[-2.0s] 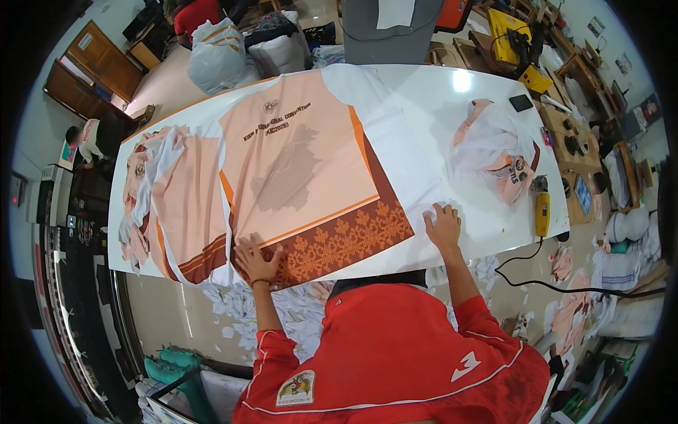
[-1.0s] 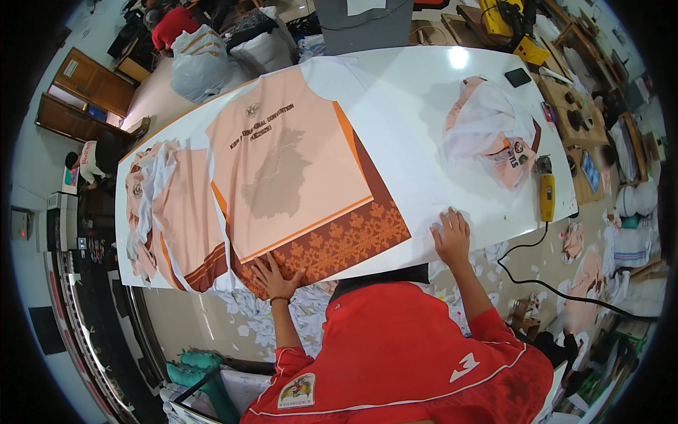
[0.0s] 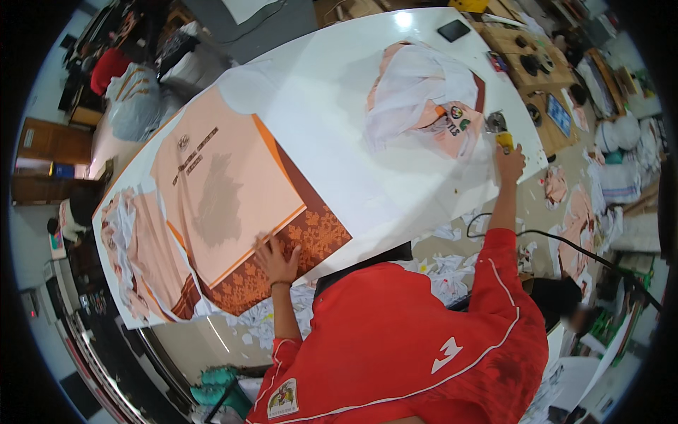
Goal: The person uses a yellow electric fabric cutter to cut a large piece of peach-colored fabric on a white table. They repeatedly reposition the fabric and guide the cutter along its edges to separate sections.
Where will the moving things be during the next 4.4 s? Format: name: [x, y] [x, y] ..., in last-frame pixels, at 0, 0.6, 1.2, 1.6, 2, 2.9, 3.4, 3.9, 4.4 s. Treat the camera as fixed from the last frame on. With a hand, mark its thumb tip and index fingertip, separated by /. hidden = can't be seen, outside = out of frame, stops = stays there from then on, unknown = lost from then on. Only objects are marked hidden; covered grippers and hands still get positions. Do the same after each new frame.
yellow electric fabric cutter: [503, 138] [496, 177] [412, 239] [405, 255] [389, 266] [373, 248] [347, 215] [315, 173] [288, 136]
large peach printed fabric sheet: [220, 199] [220, 209] [222, 212] stops
left hand: [300, 247]/[269, 232] [330, 248]/[296, 233] [287, 264]/[258, 256] [284, 263]/[255, 254] [284, 266]/[257, 255] [283, 266]/[260, 255] [284, 267]/[260, 255] [287, 269]/[262, 257] [290, 272]/[263, 260]
right hand: [498, 147]/[517, 146] [486, 191]/[491, 186] [408, 260]/[423, 242] [404, 277]/[419, 255] [389, 283]/[405, 262] [377, 264]/[392, 247] [356, 231]/[370, 214] [327, 190]/[341, 170] [300, 151]/[313, 130]

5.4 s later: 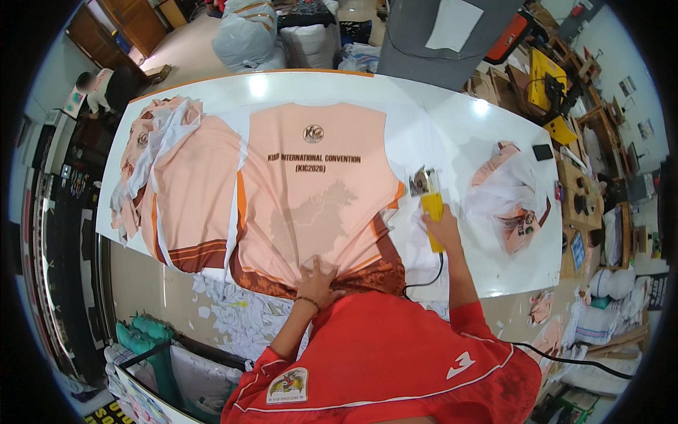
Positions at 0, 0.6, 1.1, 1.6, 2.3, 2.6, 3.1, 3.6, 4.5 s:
yellow electric fabric cutter: [431, 201] [436, 236] [435, 225] [429, 220] [414, 198] [412, 178] [416, 141] [438, 197] [445, 220]
large peach printed fabric sheet: [304, 207] [308, 212] [310, 215] [312, 216] [313, 219] [313, 217] [313, 220] [306, 232] [314, 241]
left hand: [344, 294]/[335, 265] [381, 291]/[384, 281] [359, 262]/[360, 255] [347, 258]/[346, 251] [349, 256]/[349, 253] [350, 256]/[351, 255] [355, 248]/[355, 238] [368, 283]/[374, 261] [326, 258]/[325, 248]
right hand: [425, 216]/[438, 210] [435, 257]/[447, 239] [436, 246]/[446, 223] [429, 240]/[440, 219] [409, 217]/[426, 207] [405, 195]/[424, 189] [407, 153]/[426, 152] [430, 209]/[442, 204] [448, 238]/[458, 220]

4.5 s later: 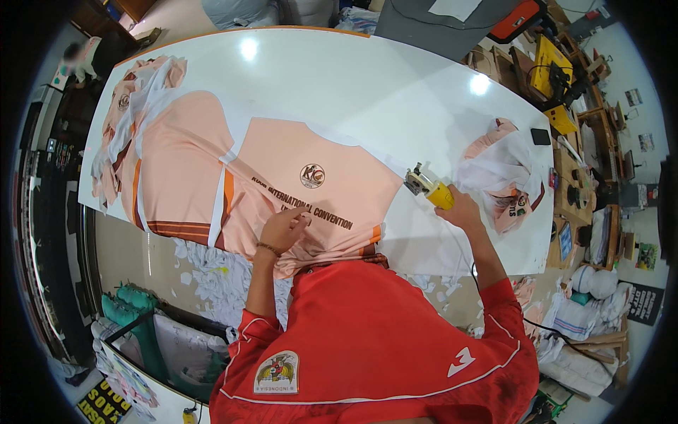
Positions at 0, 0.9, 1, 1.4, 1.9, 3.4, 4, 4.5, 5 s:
yellow electric fabric cutter: [435, 192] [389, 150] [381, 144] [379, 134] [378, 134] [303, 116] [285, 111] [255, 106] [224, 103]
large peach printed fabric sheet: [297, 204] [283, 206] stops
left hand: [307, 221]/[307, 211] [239, 242]/[237, 236] [237, 245]/[235, 240] [234, 282]/[234, 284] [268, 292]/[268, 294] [269, 293]/[270, 295] [278, 301]/[280, 303] [282, 303]/[284, 304] [280, 296]/[283, 297]
right hand: [438, 211]/[449, 193] [404, 173]/[409, 148] [397, 167]/[402, 143] [403, 152]/[403, 131] [404, 150]/[401, 130] [347, 133]/[353, 113] [335, 126]/[337, 105] [313, 120]/[312, 97] [288, 119]/[289, 98]

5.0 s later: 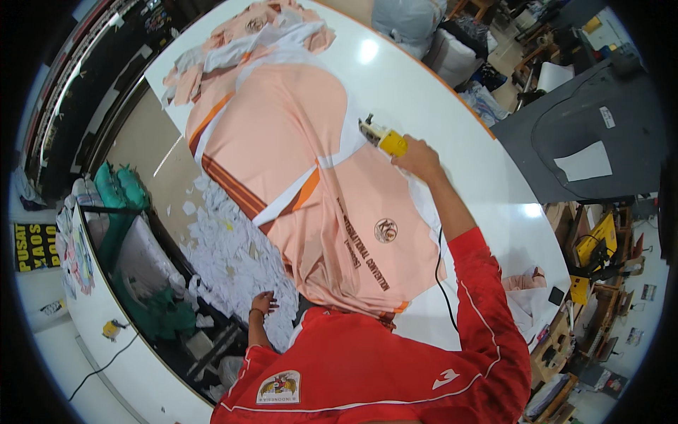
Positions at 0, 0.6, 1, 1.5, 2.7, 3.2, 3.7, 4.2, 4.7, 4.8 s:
yellow electric fabric cutter: [389, 141] [492, 232] [522, 276] [520, 284] [523, 305] stops
large peach printed fabric sheet: [331, 223] [318, 223] [332, 211] [327, 202] [349, 220] [362, 213] [404, 237] [481, 129] [439, 218] [428, 202]
left hand: [273, 291]/[273, 292] [264, 241]/[281, 243] [257, 217]/[277, 210] [265, 223]/[280, 220] [293, 240]/[309, 234] [318, 222]/[336, 214] [204, 112]/[215, 101] outside [175, 188]/[193, 170] [205, 192]/[220, 182]
right hand: [393, 164]/[404, 145] [464, 231]/[469, 231] [507, 259]/[503, 265] [513, 273]/[512, 277] [382, 281]/[372, 281] [447, 305]/[433, 274] [564, 340]/[571, 321] [632, 285]/[637, 263] [520, 327]/[528, 317] [488, 313]/[497, 307]

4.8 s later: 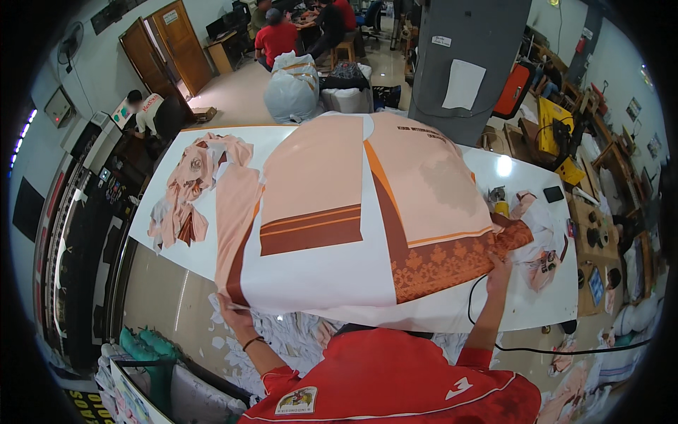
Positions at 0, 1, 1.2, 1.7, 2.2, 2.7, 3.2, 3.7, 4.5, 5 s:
yellow electric fabric cutter: [500, 205] [500, 205] [512, 211] [503, 205] [521, 203] [474, 262] [442, 298] [406, 350] [384, 356] [383, 355]
large peach printed fabric sheet: [371, 207] [386, 218] [386, 218] [386, 218] [385, 218] [385, 222] [378, 225] [375, 236] stops
left hand: [216, 293]/[225, 283] [260, 293]/[248, 293] [300, 277]/[289, 272] [336, 296]/[325, 289] [338, 294]/[329, 289] [321, 278]/[296, 255] [333, 297]/[300, 268] [337, 319]/[331, 298] [339, 322]/[341, 311] [338, 322]/[341, 311]
right hand: [492, 252]/[498, 242] [469, 258]/[473, 256] [497, 230]/[501, 228] [489, 220]/[499, 220] [509, 214]/[505, 215] [456, 275]/[465, 256] [440, 308]/[460, 293] [414, 365]/[433, 349] [404, 364]/[422, 347] [404, 363]/[422, 347]

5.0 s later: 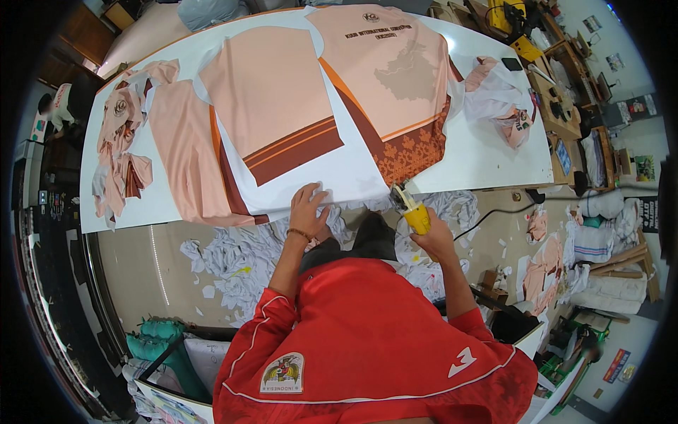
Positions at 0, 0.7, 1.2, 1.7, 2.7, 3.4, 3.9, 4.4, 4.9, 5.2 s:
yellow electric fabric cutter: [414, 214] [411, 211] [406, 198] [392, 170] [356, 97] [337, 65] [333, 63] [384, 101] [394, 111] [404, 124]
large peach printed fabric sheet: [339, 108] [339, 110] [337, 109] [334, 107] [315, 104] [311, 102] [310, 101] [311, 96] [303, 88] [301, 91]
left hand: [327, 209]/[326, 195] [327, 208]/[326, 194] [327, 208]/[326, 194] [327, 209]/[328, 194] [330, 209]/[330, 194] [333, 208]/[330, 195] [334, 200]/[329, 192] [331, 193]/[325, 185] [252, 110]/[240, 108] [275, 140]/[248, 129]
right hand: [412, 233]/[424, 212] [411, 230]/[423, 209] [408, 219]/[419, 198] [394, 189]/[407, 169] [360, 117]/[372, 97] [342, 84]/[351, 69] [338, 82]/[349, 68] [381, 123]/[385, 112] [387, 134]/[395, 119] [399, 146]/[407, 131]

